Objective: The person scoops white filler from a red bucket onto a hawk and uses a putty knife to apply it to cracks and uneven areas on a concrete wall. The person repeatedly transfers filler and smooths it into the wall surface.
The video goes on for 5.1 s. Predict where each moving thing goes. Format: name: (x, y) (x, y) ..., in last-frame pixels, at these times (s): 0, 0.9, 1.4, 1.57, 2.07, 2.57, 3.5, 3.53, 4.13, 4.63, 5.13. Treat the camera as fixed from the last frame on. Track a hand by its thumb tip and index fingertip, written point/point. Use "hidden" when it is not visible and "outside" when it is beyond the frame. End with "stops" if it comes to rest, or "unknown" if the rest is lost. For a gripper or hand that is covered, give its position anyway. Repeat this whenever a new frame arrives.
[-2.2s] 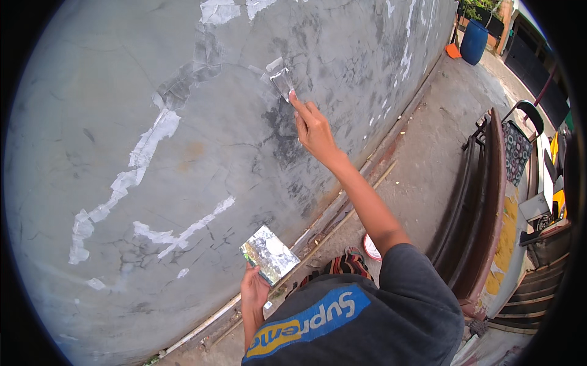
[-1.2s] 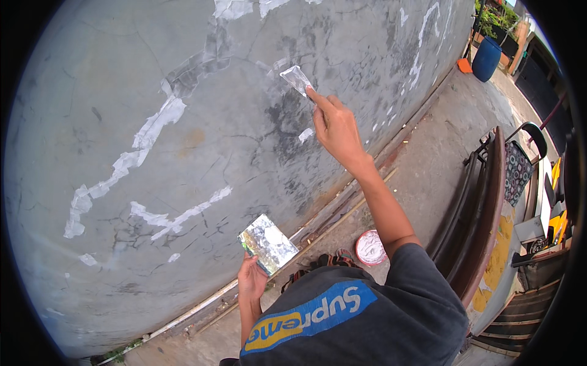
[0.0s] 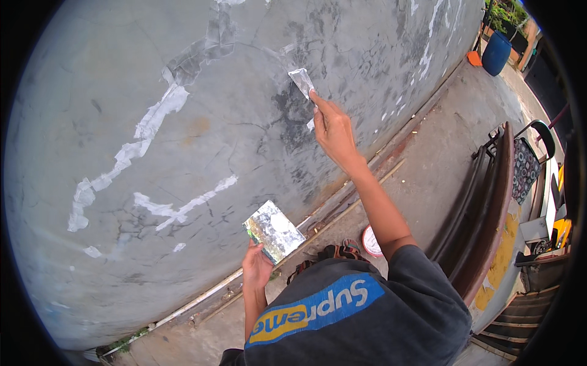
putty knife with wooden handle: (309, 93) (296, 118) (304, 127) (326, 103) (325, 100) (316, 115) (330, 204) (329, 204) (334, 208) (331, 195) (335, 211)
rectangular filler-stained hawk plate: (274, 231) (266, 237) (268, 234) (269, 234) (268, 235) (271, 233) (296, 213) (295, 212) (289, 217) (284, 213) (275, 220)
left hand: (259, 246)/(261, 226) (250, 247)/(256, 230) (253, 245)/(257, 227) (252, 245)/(258, 227) (252, 245)/(259, 228) (254, 242)/(261, 225) (274, 205)/(291, 202) (274, 205)/(291, 202) (270, 209)/(286, 204) (268, 211)/(283, 205) (260, 218)/(275, 212)
right hand: (318, 115)/(313, 95) (294, 136)/(298, 118) (307, 132)/(305, 113) (326, 105)/(325, 90) (326, 104)/(323, 89) (319, 122)/(313, 105) (339, 211)/(324, 197) (339, 211)/(324, 197) (346, 213)/(327, 202) (340, 195)/(328, 188) (338, 217)/(334, 197)

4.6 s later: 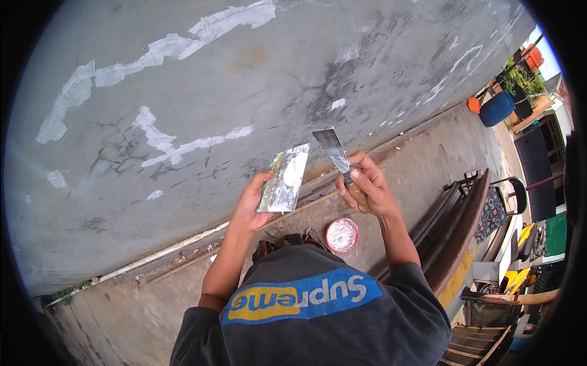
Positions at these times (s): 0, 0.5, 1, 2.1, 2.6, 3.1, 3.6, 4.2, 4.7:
putty knife with wooden handle: (345, 169) (337, 189) (316, 197) (412, 213) (431, 212) (408, 218) (392, 216) (384, 225) (400, 185)
rectangular filler-stained hawk plate: (284, 178) (272, 184) (281, 191) (386, 209) (372, 213) (356, 220) (345, 218) (338, 218) (299, 217)
left hand: (269, 171)/(284, 170) (257, 177)/(273, 175) (266, 185)/(278, 187) (379, 203)/(384, 202) (367, 203)/(366, 196) (352, 209)/(353, 210) (339, 207)/(341, 208) (329, 210)/(331, 210) (285, 216)/(291, 208)
right hand: (354, 172)/(343, 162) (338, 195)/(341, 175) (320, 206)/(315, 195) (411, 221)/(415, 210) (433, 221)/(432, 211) (418, 223)/(412, 217) (402, 219)/(395, 217) (394, 218)/(386, 216) (407, 191)/(396, 180)

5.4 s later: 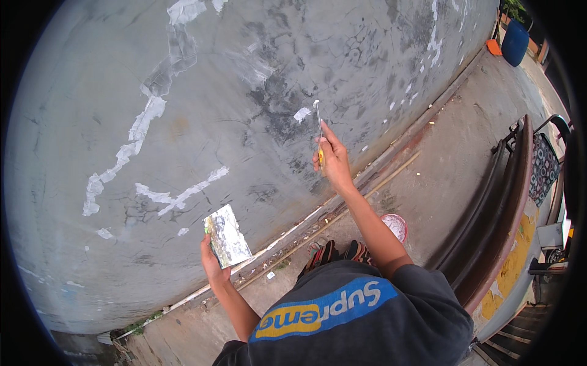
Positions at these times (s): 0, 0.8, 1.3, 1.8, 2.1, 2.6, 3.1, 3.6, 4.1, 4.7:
putty knife with wooden handle: (320, 134) (298, 129) (307, 113) (310, 115) (307, 102) (303, 114) (317, 92) (315, 91) (332, 96) (324, 90)
rectangular filler-stained hawk plate: (227, 237) (200, 203) (193, 209) (194, 210) stops
left hand: (205, 236)/(215, 225) (185, 191)/(197, 186) (178, 192)/(192, 190) (178, 194)/(192, 192) (179, 191)/(192, 188) (181, 192)/(194, 188) (181, 194)/(195, 191) stops
right hand: (321, 140)/(320, 124) (296, 140)/(298, 124) (309, 126)/(306, 110) (319, 127)/(309, 112) (314, 124)/(306, 106) (312, 131)/(303, 113) (326, 105)/(313, 93) (323, 103)/(313, 90) (340, 106)/(326, 93) (336, 107)/(318, 90)

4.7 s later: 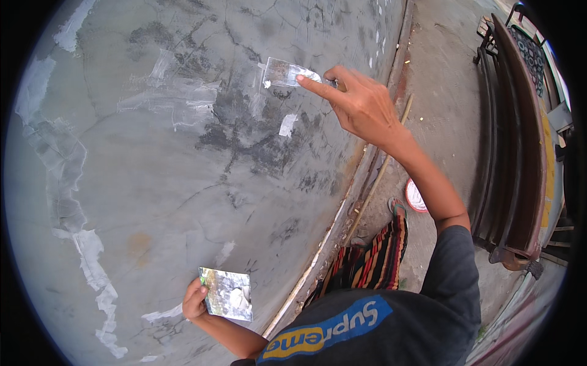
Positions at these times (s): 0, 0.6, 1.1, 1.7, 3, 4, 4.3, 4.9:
putty knife with wooden handle: (307, 78) (296, 60) (293, 60) (320, 112) (276, 139) (299, 147) (302, 124) (303, 150)
right hand: (333, 93)/(300, 81) (323, 68)/(292, 63) (326, 83)/(299, 57) (322, 134)/(318, 107) (277, 164)/(279, 136) (307, 148)/(300, 132) (301, 143)/(299, 125) (307, 162)/(299, 144)

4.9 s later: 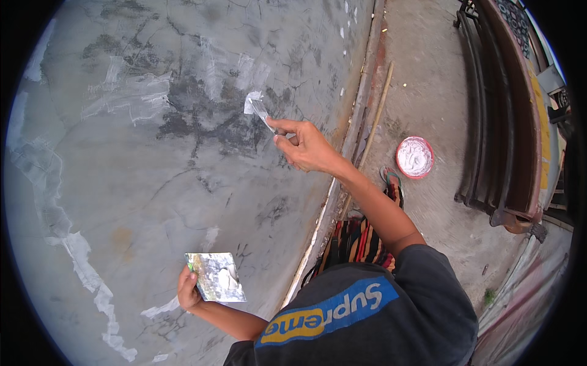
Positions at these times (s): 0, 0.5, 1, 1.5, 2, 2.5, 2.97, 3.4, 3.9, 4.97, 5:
putty knife with wooden handle: (271, 127) (266, 114) (283, 105) (279, 130) (284, 138) (297, 107) (290, 104) (289, 103) (291, 107) (320, 169) (322, 172)
right hand: (276, 138)/(268, 122) (267, 129)/(266, 109) (286, 115)/(279, 102) (286, 132)/(279, 117) (287, 139)/(281, 124) (296, 120)/(290, 105) (288, 116)/(286, 102) (287, 110)/(284, 95) (292, 116)/(287, 103) (318, 170)/(304, 160) (327, 176)/(312, 167)

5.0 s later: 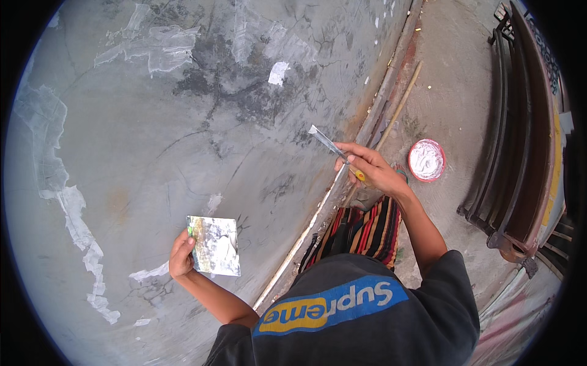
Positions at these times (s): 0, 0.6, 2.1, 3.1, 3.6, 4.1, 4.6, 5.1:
putty knife with wooden handle: (339, 153) (321, 204) (203, 172) (142, 165) (149, 177) (217, 159) (196, 158) (177, 163)
rectangular filler-stained hawk plate: (215, 245) (284, 204) (265, 247) (269, 247) (269, 243) (268, 248) (269, 249) (272, 242)
left hand: (190, 241)/(200, 226) (266, 198)/(277, 193) (247, 249)/(253, 237) (250, 250)/(256, 239) (250, 245)/(256, 233) (251, 250)/(257, 238) (252, 252)/(258, 240) (253, 246)/(258, 232)
right hand: (344, 158)/(330, 146) (343, 211)/(325, 200) (218, 192)/(197, 171) (178, 172)/(125, 173) (188, 184)/(133, 183) (248, 168)/(197, 159) (226, 163)/(174, 160) (207, 165)/(159, 166)

